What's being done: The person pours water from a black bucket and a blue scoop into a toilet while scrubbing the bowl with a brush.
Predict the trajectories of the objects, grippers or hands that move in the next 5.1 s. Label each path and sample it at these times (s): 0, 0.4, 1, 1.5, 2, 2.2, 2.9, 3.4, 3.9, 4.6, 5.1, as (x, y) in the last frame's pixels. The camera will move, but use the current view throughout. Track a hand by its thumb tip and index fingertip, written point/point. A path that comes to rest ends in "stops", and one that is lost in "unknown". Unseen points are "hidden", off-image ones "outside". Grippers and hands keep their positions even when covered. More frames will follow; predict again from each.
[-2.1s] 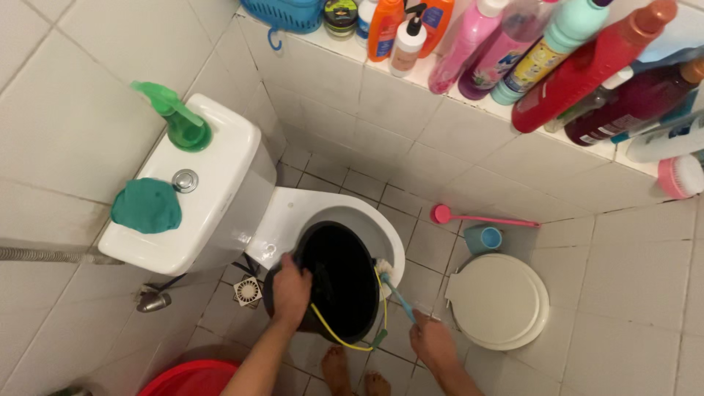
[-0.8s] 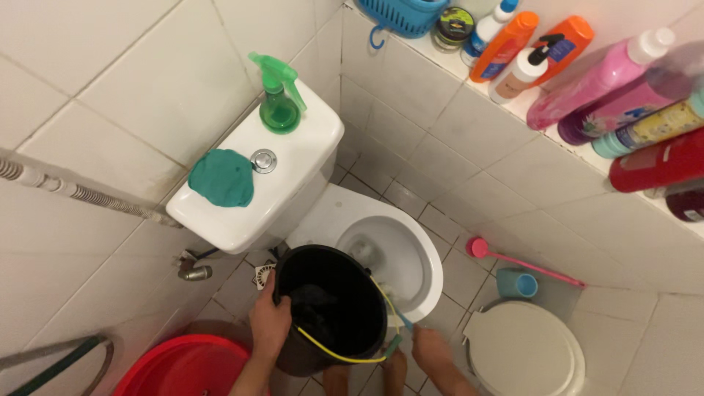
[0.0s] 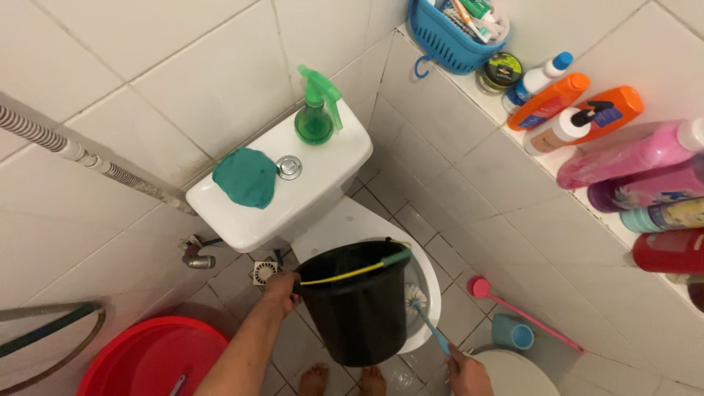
black bucket with yellow handle: (354, 303) (357, 292) (351, 316) (371, 334) (415, 326) (423, 326) (457, 360) (343, 367) (276, 389) (279, 372) (283, 377)
toilet brush with blue handle and white bristles: (430, 324) (430, 327) (433, 340) (435, 372) (436, 386) (435, 387) (436, 394) (434, 368) (424, 350) (379, 343) (368, 331)
left hand: (300, 276)/(299, 276) (299, 270)/(300, 275) (314, 275)/(309, 251) (376, 311)/(370, 301) (414, 356)/(415, 360) (415, 370)/(420, 373) outside outside outside outside outside
right hand: (446, 356)/(447, 340) (443, 354)/(445, 338) (446, 375)/(449, 360) outside/(451, 395) outside outside outside outside/(444, 393) (435, 383)/(437, 368) (395, 366)/(397, 360) (382, 354)/(386, 352)

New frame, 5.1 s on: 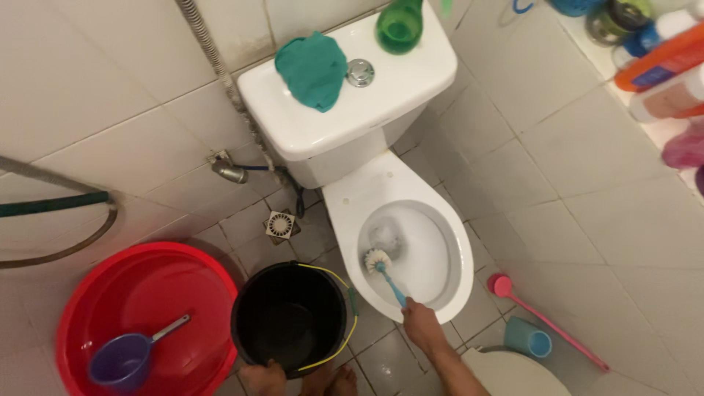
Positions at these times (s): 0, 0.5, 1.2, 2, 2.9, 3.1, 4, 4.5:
black bucket with yellow handle: (290, 319) (292, 294) (293, 264) stops
toilet brush with blue handle and white bristles: (392, 284) (393, 286) (402, 275) (400, 276) (384, 229) (405, 217) (412, 204) (412, 214)
left hand: (268, 354)/(239, 351) (276, 329)/(255, 326) (288, 296)/(271, 290) (290, 299)/(281, 304) (295, 189)/(298, 132) (292, 179)/(299, 127) (311, 177)/(306, 134) (335, 205)/(315, 157)
right hand: (405, 309)/(407, 308) (410, 311)/(412, 301) (424, 300)/(427, 290) (424, 300)/(427, 295) (412, 272)/(415, 258) (417, 263)/(422, 251) (431, 238)/(431, 221) (448, 238)/(441, 220)

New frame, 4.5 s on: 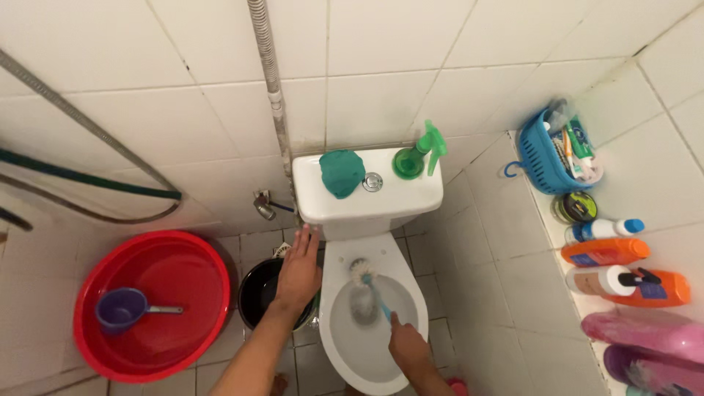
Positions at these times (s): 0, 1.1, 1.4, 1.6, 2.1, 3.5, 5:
toilet brush with blue handle and white bristles: (378, 297) (364, 295) (386, 292) (362, 310) (353, 335) (348, 341) (355, 309)
left hand: (314, 267)/(315, 229) (296, 336)/(292, 301) (290, 347)/(288, 311) (288, 349)/(287, 314) (287, 354)/(288, 320) stops
right hand: (397, 329)/(399, 312) (384, 328)/(384, 311) (394, 327)/(397, 309) (384, 342)/(385, 323) (372, 367)/(374, 353) (355, 365)/(358, 359) (372, 345)/(373, 330)

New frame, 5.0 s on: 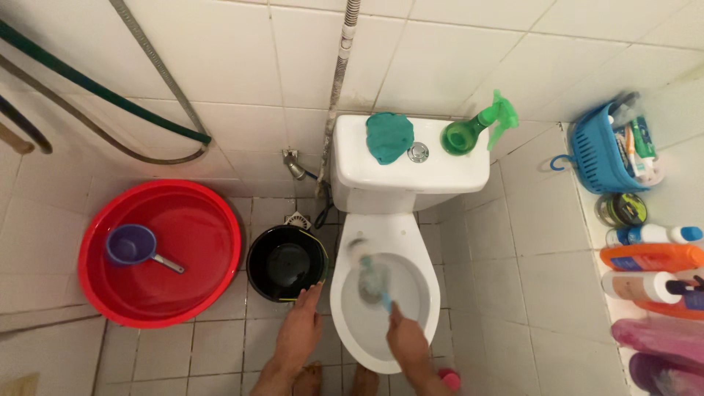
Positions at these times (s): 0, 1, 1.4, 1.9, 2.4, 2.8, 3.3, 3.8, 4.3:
toilet brush with blue handle and white bristles: (378, 279) (405, 250) (430, 251) (458, 307) (456, 276) (465, 311) (468, 326) (467, 326) (472, 365)
left hand: (314, 315)/(317, 282) (340, 317)/(337, 285) (358, 313)/(356, 282) (374, 314)/(371, 281) (373, 318)/(372, 285) (373, 317)/(374, 285) (372, 332)/(373, 298) (374, 348)/(377, 313) (377, 358)/(381, 324)
right hand: (393, 316)/(394, 302) (416, 279)/(417, 267) (442, 281)/(443, 267) (476, 338)/(475, 323) (474, 300)/(472, 295) (486, 350)/(483, 331) (488, 360)/(486, 344) (485, 359)/(481, 344) outside/(491, 381)

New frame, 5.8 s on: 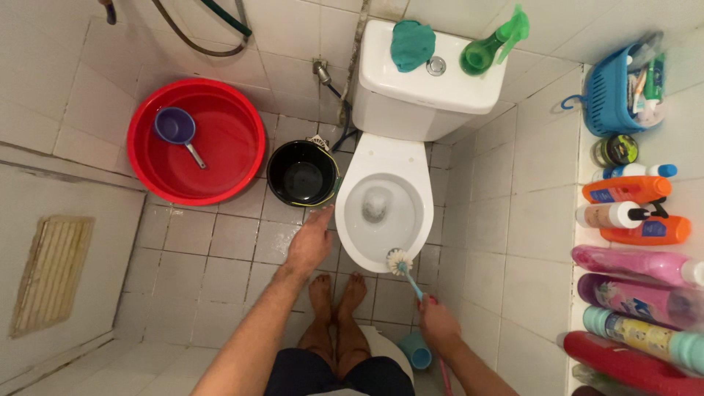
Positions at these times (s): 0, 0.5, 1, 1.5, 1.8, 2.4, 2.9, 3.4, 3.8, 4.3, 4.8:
toilet brush with blue handle and white bristles: (411, 282) (416, 287) (418, 292) (404, 288) (379, 274) (404, 275) (365, 259) (366, 256) (357, 243) (350, 209) (349, 189)
left hand: (325, 233)/(330, 206) (323, 234)/(329, 208) (328, 237)/(335, 210) (328, 234)/(333, 210) (325, 235)/(330, 209) (322, 229)/(328, 202) (312, 228)/(315, 202) (302, 227)/(303, 200) (293, 225)/(295, 199) (292, 222)/(294, 195) (291, 215)/(292, 188)
right hand: (423, 308)/(426, 298) (429, 303)/(430, 308) (434, 315)/(436, 312) (424, 312)/(421, 300) (400, 301)/(397, 285) (425, 296)/(424, 293) (392, 292)/(384, 270) (396, 285)/(388, 264) (385, 271)/(376, 250) (372, 238)/(366, 219) (372, 214)/(367, 196)

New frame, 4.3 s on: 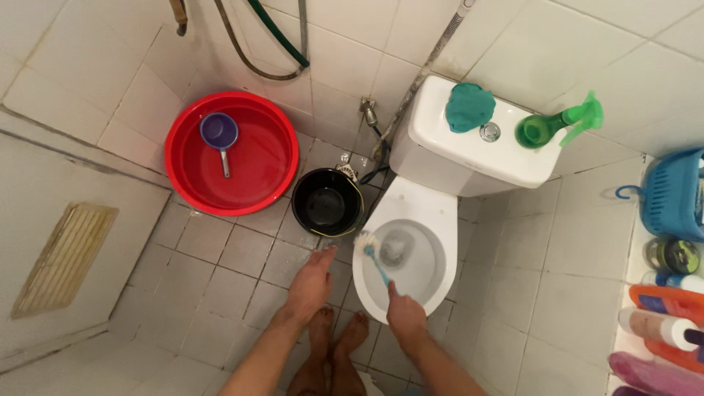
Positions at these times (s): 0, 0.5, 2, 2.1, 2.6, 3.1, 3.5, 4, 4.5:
toilet brush with blue handle and white bristles: (380, 266) (382, 246) (390, 232) (387, 236) (390, 232) (401, 235) (394, 245) (386, 324) (378, 301)
left hand: (325, 275)/(332, 248) (325, 268)/(331, 240) (329, 268)/(335, 240) (329, 267)/(334, 239) (326, 268)/(333, 240) (330, 270)/(339, 243) (328, 275)/(338, 247) (334, 285)/(345, 257) (337, 294)/(349, 267)
right hand: (398, 303)/(394, 281) (402, 278)/(399, 256) (406, 265)/(406, 249) (407, 265)/(404, 249) (408, 267)/(407, 247) (413, 270)/(415, 257) (404, 277)/(405, 262) (411, 366)/(405, 339) (396, 340)/(393, 317)

